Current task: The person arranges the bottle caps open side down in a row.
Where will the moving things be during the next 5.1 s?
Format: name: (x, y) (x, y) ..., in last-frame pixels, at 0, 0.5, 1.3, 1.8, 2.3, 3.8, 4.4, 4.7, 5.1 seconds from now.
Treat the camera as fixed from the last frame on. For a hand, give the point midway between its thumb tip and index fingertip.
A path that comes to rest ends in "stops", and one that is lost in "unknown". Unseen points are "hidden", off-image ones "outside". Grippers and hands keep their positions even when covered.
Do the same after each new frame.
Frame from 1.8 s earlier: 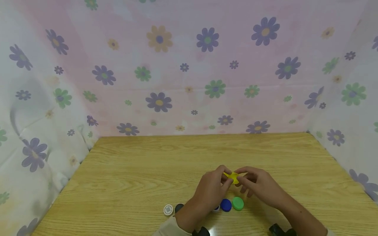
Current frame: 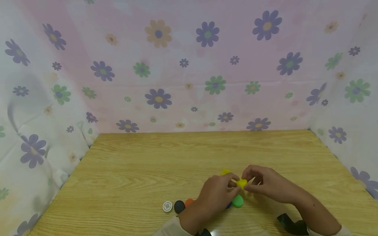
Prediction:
yellow bottle cap: (242, 184) (247, 189) (249, 197) stops
yellow bottle cap: (226, 173) (226, 173) (226, 173) (226, 173) hidden (230, 179) (231, 181) (231, 180) (232, 177)
left hand: (245, 186) (252, 192) (253, 201) (253, 200) (245, 185) (232, 180) (234, 182) (234, 180) (235, 177)
right hand: (247, 185) (251, 191) (253, 200) (253, 200) (247, 181) (234, 182) (234, 185) (235, 184) (236, 181)

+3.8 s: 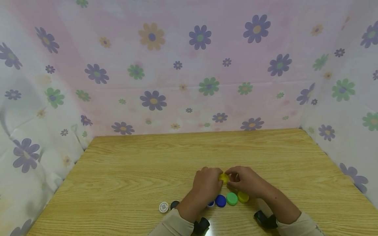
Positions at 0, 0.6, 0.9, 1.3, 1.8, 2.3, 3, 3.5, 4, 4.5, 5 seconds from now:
yellow bottle cap: (224, 178) (226, 180) (226, 179) (227, 176) (227, 175) (226, 174) (229, 168) (232, 169) (237, 175) (250, 187) (254, 192)
left hand: (227, 179) (228, 180) (229, 179) (230, 176) (230, 176) (231, 176) (232, 169) (234, 170) (240, 177) (252, 189) (257, 197)
right hand: (229, 180) (229, 183) (229, 182) (231, 180) (231, 178) (230, 173) (234, 170) (234, 171) (240, 178) (252, 190) (257, 195)

